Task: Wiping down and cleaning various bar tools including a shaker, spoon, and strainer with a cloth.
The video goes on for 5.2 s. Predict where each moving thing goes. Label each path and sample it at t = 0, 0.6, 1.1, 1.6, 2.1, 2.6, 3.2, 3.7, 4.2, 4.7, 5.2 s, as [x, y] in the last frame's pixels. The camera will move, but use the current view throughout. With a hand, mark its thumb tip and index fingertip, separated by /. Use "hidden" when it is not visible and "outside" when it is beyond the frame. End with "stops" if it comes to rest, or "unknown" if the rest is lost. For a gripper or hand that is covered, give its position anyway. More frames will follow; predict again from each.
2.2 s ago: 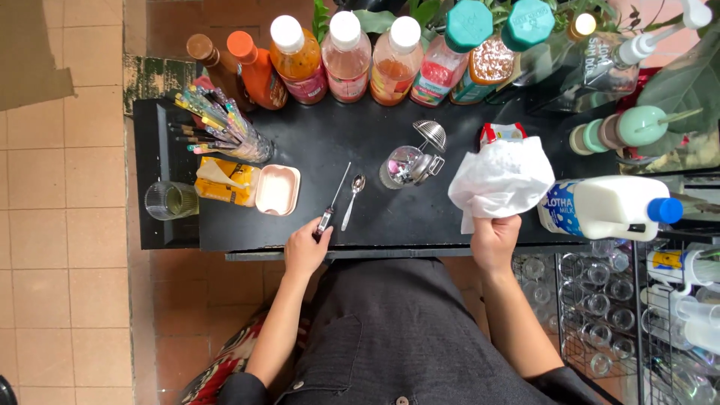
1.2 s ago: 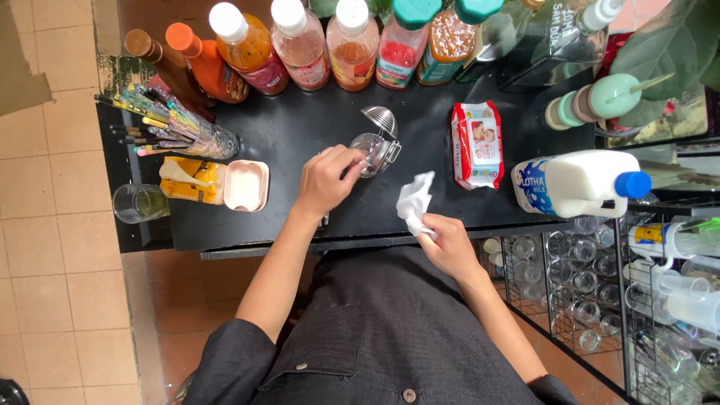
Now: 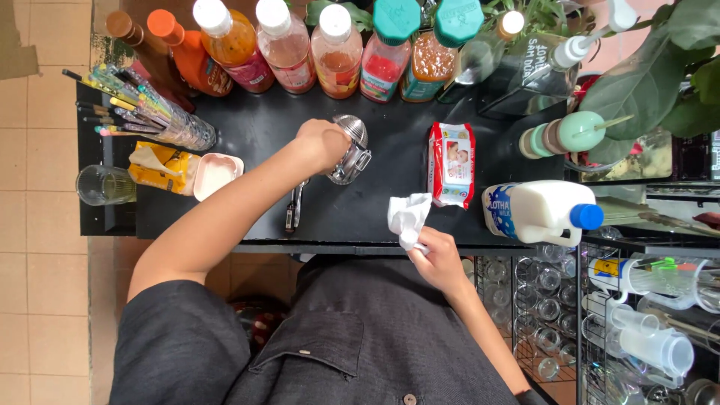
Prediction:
white wet wipe: [408, 217] [408, 215] [400, 213] [400, 214] [399, 210] [383, 215] [352, 212] [278, 222] [216, 257] [249, 228] [281, 205]
red-handled wire strainer ladle: [351, 132] [349, 130] [349, 129] [345, 132] [343, 133] [321, 138] [234, 146] [220, 228] [150, 237] [240, 219] [281, 203]
left hand: [321, 165]/[331, 155] [326, 166]/[333, 158] [329, 166]/[333, 160] [330, 171]/[332, 162] [329, 151]/[328, 129] [317, 148]/[314, 138] [233, 140]/[239, 138] [211, 225]/[228, 229] [141, 237]/[164, 240] [176, 240]/[184, 223] [247, 259]/[256, 273]
right hand: [409, 246]/[404, 237] [409, 246]/[406, 239] [399, 245]/[396, 235] [398, 244]/[396, 235] [399, 241]/[394, 229] [381, 241]/[373, 229] [352, 243]/[344, 232] [288, 247]/[273, 236] [219, 277]/[228, 277] [245, 239]/[239, 232] [279, 220]/[271, 212]

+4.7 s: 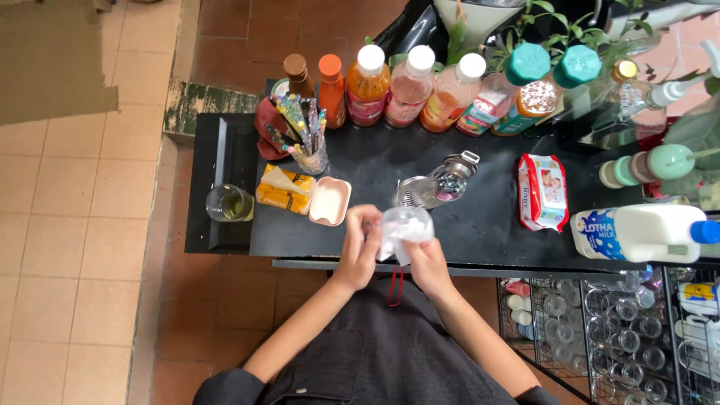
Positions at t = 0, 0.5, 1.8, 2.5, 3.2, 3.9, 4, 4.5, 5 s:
white wet wipe: [405, 231] [437, 209] [524, 205] [522, 194] [507, 191] [501, 191] [494, 193] [464, 211] [465, 194]
red-handled wire strainer ladle: [407, 219] [448, 204] [513, 205] [516, 207] [504, 203] [489, 202] [483, 202] [458, 191] [496, 196]
left hand: [380, 230]/[377, 218] [424, 253]/[426, 267] [443, 247]/[429, 265] [454, 244]/[445, 257] [444, 243]/[435, 258] [428, 247]/[423, 262] [425, 245]/[420, 260] [408, 230]/[413, 239] [441, 242]/[434, 237]
right hand: [402, 240]/[393, 235] [436, 222]/[425, 216] [534, 168]/[507, 163] [525, 196]/[516, 191] [503, 196]/[501, 190] [497, 187]/[493, 175] [489, 194]/[486, 181] [466, 214]/[457, 211] [487, 203]/[471, 195]

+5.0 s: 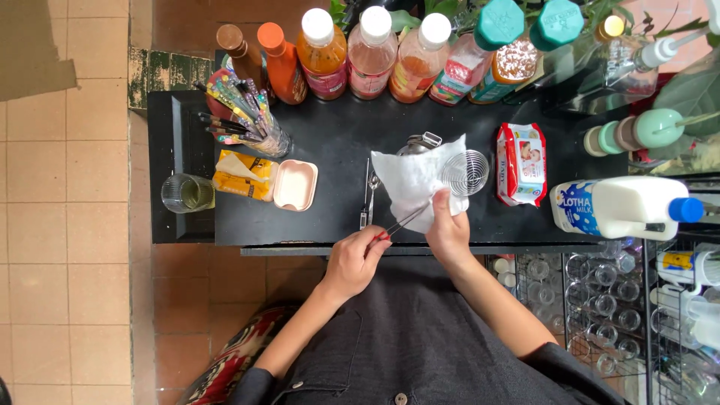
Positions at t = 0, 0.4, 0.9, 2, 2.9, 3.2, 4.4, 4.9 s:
white wet wipe: [420, 182] [489, 173] [392, 205] [494, 197] [468, 165] [468, 178] [385, 249] [399, 243]
red-handled wire strainer ladle: [439, 197] [395, 166] [396, 165] [358, 165] stops
metal whisk beater: hidden hidden hidden [405, 155] [408, 146] [348, 161] [351, 215] [374, 216]
left hand: [388, 240]/[382, 234] [364, 222]/[367, 220] [357, 219]/[364, 214] [419, 160]/[409, 147] [411, 148]/[404, 136] [329, 165]/[332, 146] [329, 207]/[339, 199] [385, 221]/[377, 202]
right hand: [443, 192]/[427, 181] [491, 187]/[476, 191] [396, 239]/[380, 217] [487, 213]/[480, 195] [469, 168]/[464, 149] [480, 185]/[468, 163] [381, 230]/[370, 240] [396, 221]/[386, 231]

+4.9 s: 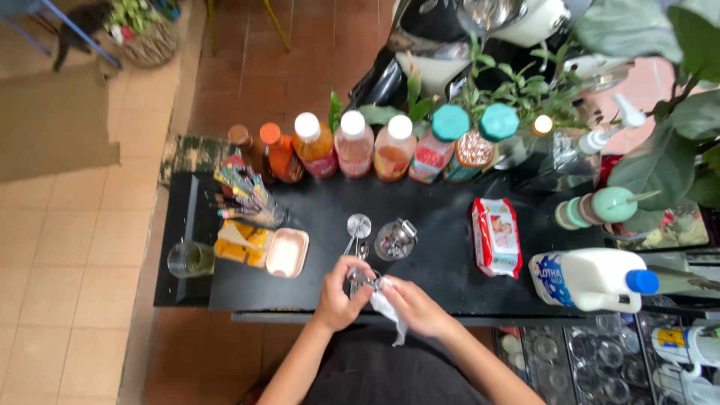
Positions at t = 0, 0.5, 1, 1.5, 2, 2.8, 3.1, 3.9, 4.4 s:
white wet wipe: [387, 308] [393, 310] [370, 312] [354, 321] [360, 312] [345, 304] [343, 287] [354, 230] [371, 240]
metal whisk beater: [362, 280] [367, 278] [339, 280] [322, 285] [327, 279] [330, 276] [329, 257] [330, 266] [351, 263]
left hand: [371, 284]/[364, 266] [368, 273]/[367, 263] [322, 261]/[330, 263] [309, 262]/[314, 268] [325, 261]/[320, 265] [325, 265]/[325, 261] [328, 272]/[331, 251] [333, 277]/[336, 252] [356, 279]/[351, 256]
right hand: [383, 286]/[375, 296] [388, 294]/[388, 308] [363, 297]/[367, 307] [348, 306]/[353, 317] [356, 300]/[358, 304] [337, 291]/[335, 302] [344, 270]/[335, 274] [354, 247]/[363, 242] [366, 265]/[367, 262]

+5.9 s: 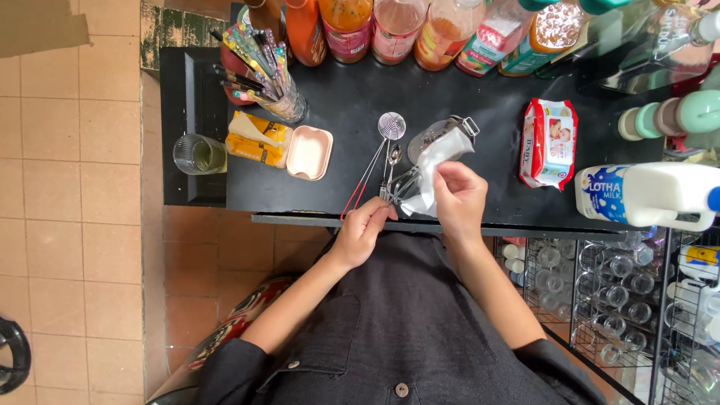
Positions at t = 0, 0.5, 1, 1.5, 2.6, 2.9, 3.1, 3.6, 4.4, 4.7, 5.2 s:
white wet wipe: [436, 166] [415, 188] [476, 167] [429, 188] [420, 193] [449, 182] [439, 188] [478, 175] [440, 165] [451, 159] [442, 164]
metal whisk beater: [403, 185] [401, 177] [421, 178] [413, 189] [402, 179] [421, 177] [424, 173] [437, 181] [399, 179] [393, 178] [395, 165]
left hand: [385, 211]/[392, 218] [387, 204]/[395, 209] [406, 205]/[413, 212] [398, 205]/[403, 210] [383, 199]/[392, 208] [401, 204]/[409, 210] [408, 199]/[418, 203] [415, 201]/[424, 198] [378, 203]/[383, 198] [368, 197]/[375, 193] [373, 198]/[379, 195]
right hand: [435, 175]/[435, 170] [404, 194]/[402, 186] [465, 171]/[467, 165] [423, 188]/[431, 184] [410, 193]/[411, 188] [433, 183]/[432, 178] [426, 193]/[425, 184] [465, 170]/[468, 162] [415, 184]/[412, 177] [423, 170]/[430, 158] [402, 189]/[403, 180]

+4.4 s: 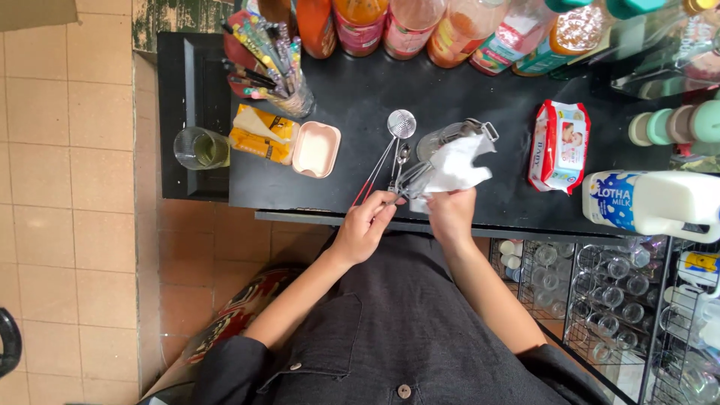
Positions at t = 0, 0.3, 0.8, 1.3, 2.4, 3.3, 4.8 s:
white wet wipe: [454, 166] [468, 163] [456, 167] [479, 168] [449, 160] [458, 154] [449, 191]
metal whisk beater: [413, 180] [408, 180] [409, 166] [427, 179] [413, 158] [387, 165] [423, 180]
left hand: [391, 206]/[396, 200] [383, 200]/[389, 195] [386, 200]/[392, 196] [406, 204]/[413, 198] [392, 191]/[394, 179] [362, 190]/[368, 176] [391, 204]/[400, 193]
right hand: [427, 185]/[425, 178] [438, 172]/[446, 160] [414, 190]/[415, 181] [441, 189]/[443, 178] [409, 189]/[409, 181] [427, 182]/[429, 180] [426, 199]/[422, 192]

